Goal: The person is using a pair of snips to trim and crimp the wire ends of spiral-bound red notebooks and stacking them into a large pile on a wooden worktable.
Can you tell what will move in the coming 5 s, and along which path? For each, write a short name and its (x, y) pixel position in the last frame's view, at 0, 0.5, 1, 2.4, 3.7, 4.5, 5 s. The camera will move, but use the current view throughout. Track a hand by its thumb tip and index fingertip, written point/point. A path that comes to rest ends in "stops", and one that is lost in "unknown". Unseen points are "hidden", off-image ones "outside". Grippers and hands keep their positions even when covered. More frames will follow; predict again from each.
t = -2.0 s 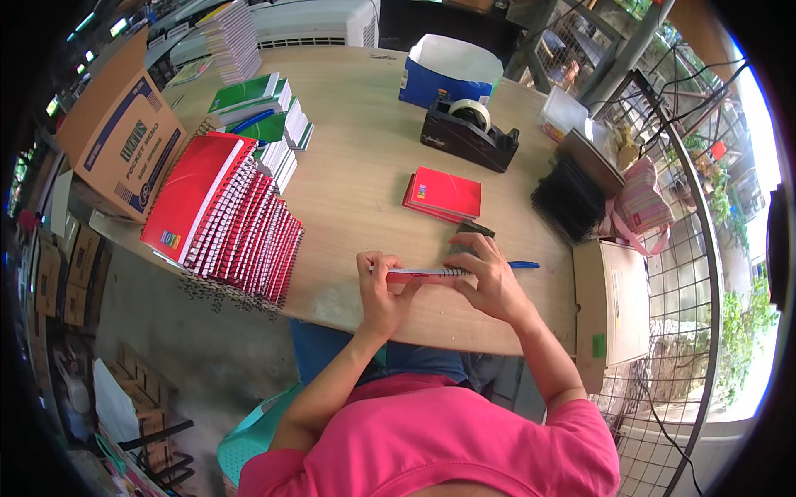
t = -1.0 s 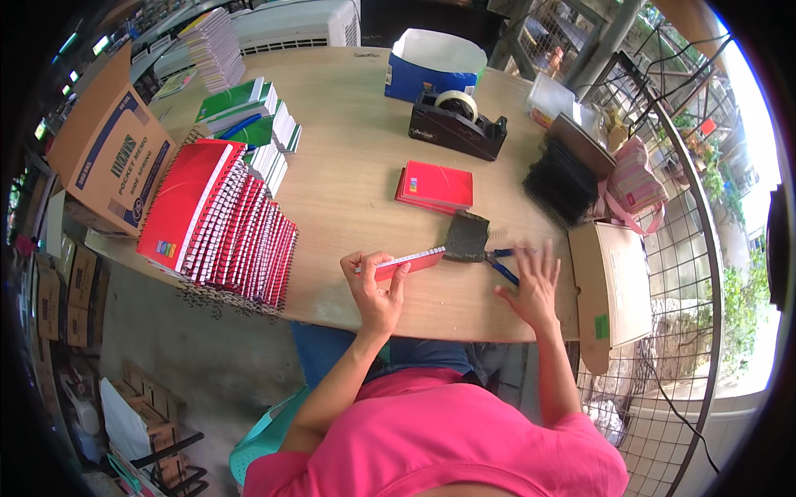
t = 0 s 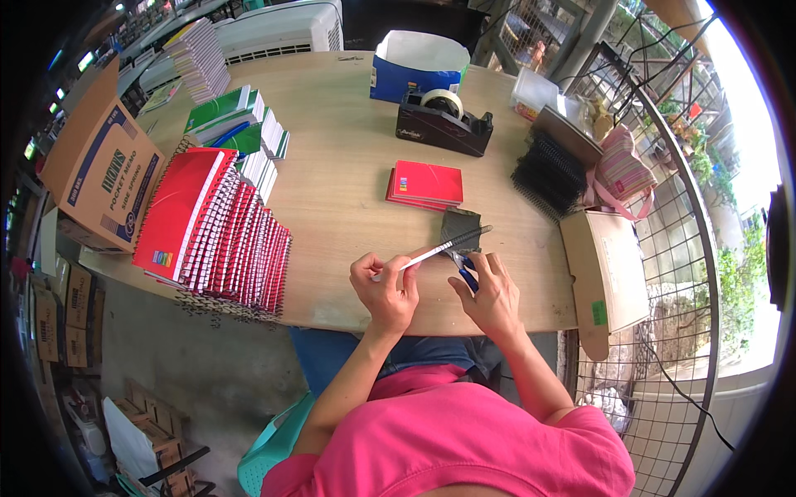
red pocket notebook: (412, 261) (416, 263) (411, 273) (432, 275) (425, 279) (374, 284) (193, 218)
blue-handled snips: (464, 268) (463, 271) (537, 263) (537, 263) (413, 230) (517, 191) (501, 249)
dark curved rubber pad: (460, 229) (460, 229) (460, 229) (439, 249) (414, 247) stops
black spiral wire coil: (458, 240) (464, 241) (465, 285) (450, 276) (436, 258) (385, 259) (208, 215)
left hand: (418, 263)/(404, 260) (421, 265)/(412, 261) (412, 275)/(393, 262) (398, 259)/(392, 253) (398, 261)/(362, 213) (322, 256)/(307, 207) (222, 143)/(254, 121)
right hand: (453, 281)/(468, 259) (449, 282)/(465, 269) (497, 240)/(497, 214) (453, 258)/(438, 249) (438, 240)/(425, 230) (502, 199)/(500, 171) (499, 254)/(505, 234)

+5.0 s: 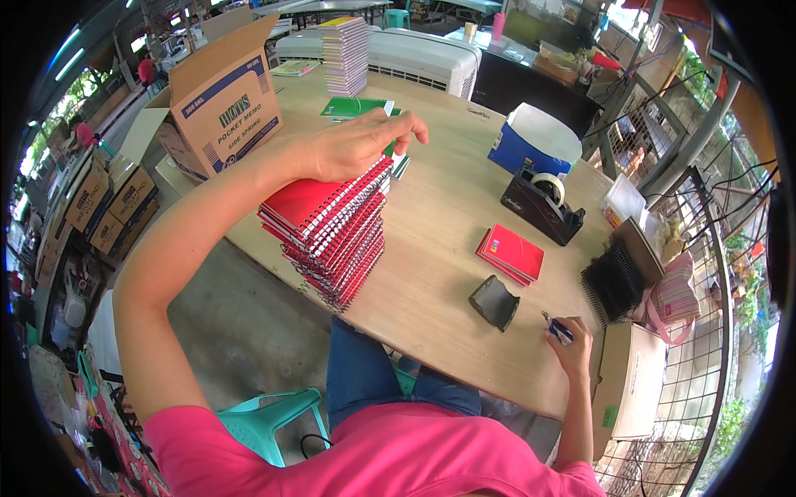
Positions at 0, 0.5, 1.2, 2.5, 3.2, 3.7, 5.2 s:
red pocket notebook: (514, 251) (514, 251) (474, 271) (471, 283) (466, 282) (468, 290) (478, 304)
blue-handled snips: (557, 328) (572, 321) stops
dark curved rubber pad: (494, 302) (507, 312) (505, 322) (505, 322) (502, 323) (532, 283) (497, 295)
black spiral wire coil: hidden hidden hidden (509, 291) (511, 307) (513, 319) (490, 297)
left hand: (380, 146)/(414, 142) (497, 238)/(487, 224) (454, 251)/(466, 237) (457, 265)/(456, 261) (454, 267)/(451, 261) (476, 291)/(456, 265) (461, 281)/(456, 250)
right hand: (548, 336)/(559, 320) (517, 338)/(516, 316) (594, 293)/(594, 276) (508, 289)/(507, 280) (513, 318)/(492, 298) (536, 297)/(518, 277) (527, 304)/(533, 280)

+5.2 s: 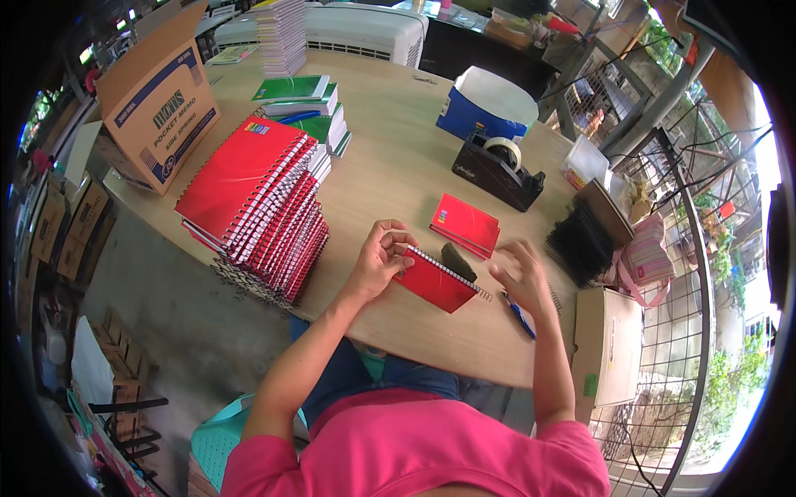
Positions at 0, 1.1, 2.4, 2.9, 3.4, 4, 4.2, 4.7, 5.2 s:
red pocket notebook: (437, 281) (438, 295) (228, 174) (233, 169) stops
red pocket notebook: (466, 222) (466, 222) (466, 222) (466, 222) (447, 216) (423, 305) stops
blue-handled snips: (519, 312) (482, 241) (534, 297) (532, 317) stops
black spiral wire coil: (450, 272) (454, 279) (208, 145) (210, 148) hidden hidden hidden hidden hidden
black spiral wire coil: hidden hidden hidden hidden hidden (486, 296) (484, 299) (472, 311) (472, 309)
left hand: (415, 261)/(406, 228) (425, 265)/(406, 217) (177, 179)/(175, 157) (442, 208)/(426, 192) (414, 205)/(411, 179) (386, 298)/(397, 288) (389, 301)/(399, 292) (385, 301)/(398, 293) (403, 306)/(400, 293)
right hand: (489, 278)/(493, 252) (472, 257)/(458, 236) (526, 288)/(532, 275) (525, 291)/(537, 282) (556, 266)/(556, 257) (479, 299)/(474, 288) (474, 304)/(470, 294) (466, 316)/(462, 303) (466, 315)/(467, 305)

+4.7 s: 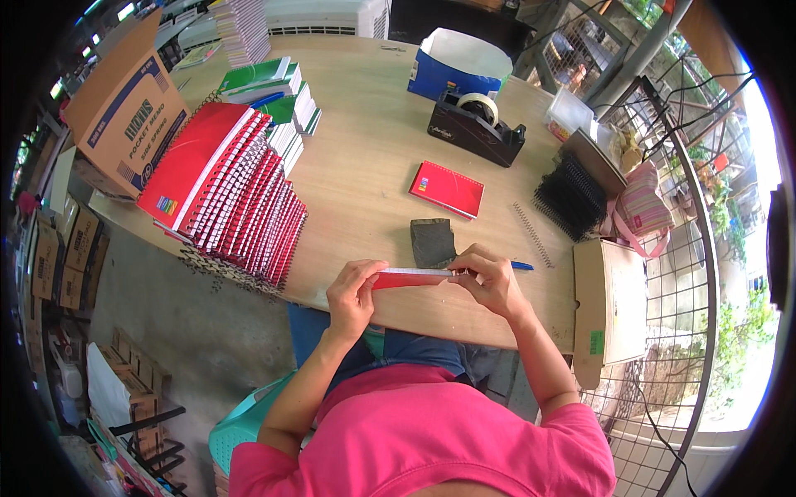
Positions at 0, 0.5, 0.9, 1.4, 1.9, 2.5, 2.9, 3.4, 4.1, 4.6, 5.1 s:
red pocket notebook: (409, 278) (406, 278) (411, 275) (410, 274) (416, 272) (427, 270) (419, 271) (426, 264) (418, 274) (432, 276) (189, 155)
blue-handled snips: (516, 266) (516, 266) (516, 266) (516, 266) (516, 266) (516, 266) (516, 266) (516, 266) (447, 230) (445, 248) (531, 220)
dark curved rubber pad: (433, 242) (433, 242) (433, 242) (433, 242) (461, 250) (447, 246) (428, 246) (424, 235) (423, 245) stops
black spiral wire coil: (461, 273) (461, 272) (456, 274) (467, 274) (480, 290) (451, 271) (439, 287) (438, 258) (436, 258) (446, 250) (211, 148)
left hand: (371, 273)/(381, 263) (389, 276)/(383, 262) (397, 270)/(385, 261) (404, 275)/(385, 264) (419, 273)/(391, 254) (431, 273)/(401, 249) (389, 254)/(386, 242) (391, 249)/(382, 227) (395, 248)/(365, 200) (403, 248)/(382, 204) (228, 63)/(260, 37)
right hand: (456, 280)/(450, 266) (456, 278)/(455, 268) (455, 281)/(454, 269) (454, 270)/(437, 243) (470, 257)/(457, 253) (455, 253)/(442, 244) (444, 249)/(435, 241) (442, 241)/(433, 218) (455, 244)/(445, 221) (459, 252)/(453, 231) (525, 225)/(526, 205)

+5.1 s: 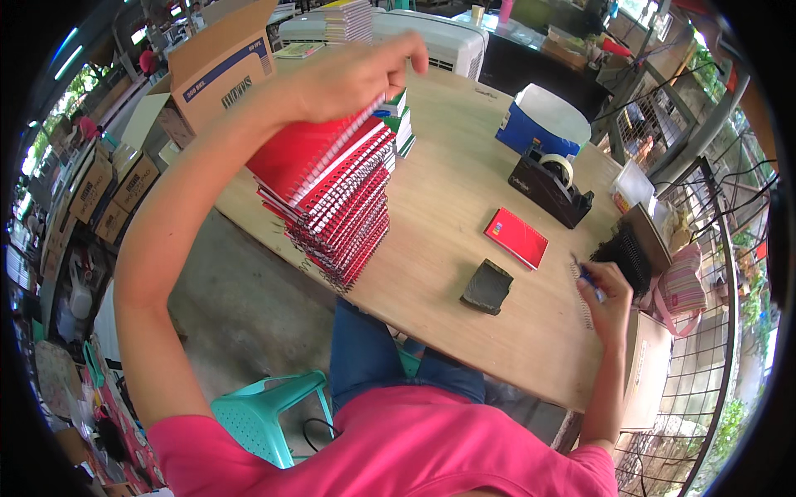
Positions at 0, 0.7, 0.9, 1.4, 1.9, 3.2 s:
red pocket notebook: (516, 237) (516, 235) (516, 236) (491, 247) stops
blue-handled snips: (588, 278) (550, 313) stops
black spiral wire coil: (338, 144) (339, 160) stops
black spiral wire coil: (581, 283) (581, 283) (585, 278) (602, 270) (573, 247) hidden
left hand: (378, 77)/(408, 63) (504, 217)/(487, 205) (506, 227)/(490, 204) (472, 241)/(476, 226) (480, 236)/(482, 226) (480, 238)/(482, 227)
right hand: (581, 283)/(585, 266) (564, 293)/(577, 284) (574, 283)/(585, 281) (574, 281)/(574, 266) (538, 257)/(536, 245) (513, 270)/(516, 246)

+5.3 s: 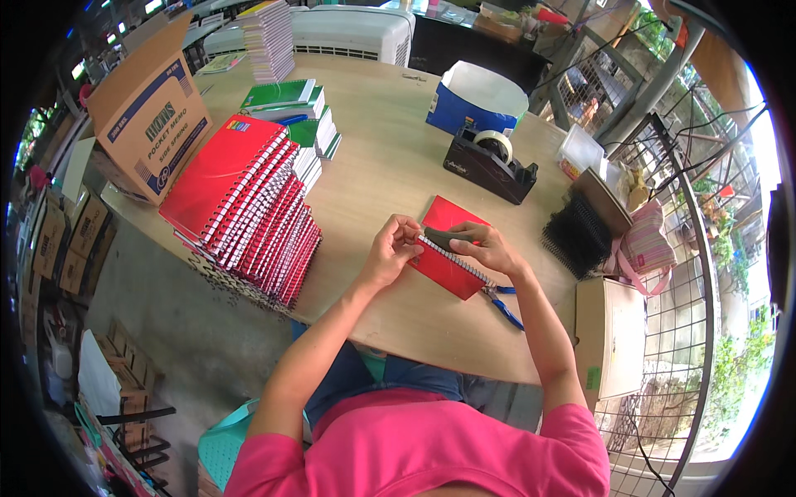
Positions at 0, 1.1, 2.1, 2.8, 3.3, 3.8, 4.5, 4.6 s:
red pocket notebook: (449, 267) (437, 293) (209, 156) (215, 167) stops
red pocket notebook: (453, 216) (453, 216) (453, 216) (455, 223) (470, 246) (488, 253) (457, 289) (460, 290)
blue-handled snips: (500, 301) (474, 236) (547, 282) (534, 301) stops
dark curved rubber pad: (446, 239) (447, 265) stops
black spiral wire coil: (456, 261) (457, 278) (197, 122) (191, 147) hidden hidden hidden hidden
left hand: (422, 248)/(417, 226) (426, 257)/(412, 212) (154, 170)/(154, 143) (433, 207)/(424, 199) (458, 238)/(445, 206) (460, 260)/(459, 238) (443, 282)/(447, 271) (449, 282)/(451, 273)
right hand: (457, 241)/(451, 235) (480, 250)/(461, 232) (544, 280)/(548, 262) (482, 225)/(490, 212) (459, 233)/(466, 216) (507, 256)/(515, 238) (532, 266)/(538, 257) (552, 251)/(556, 243)

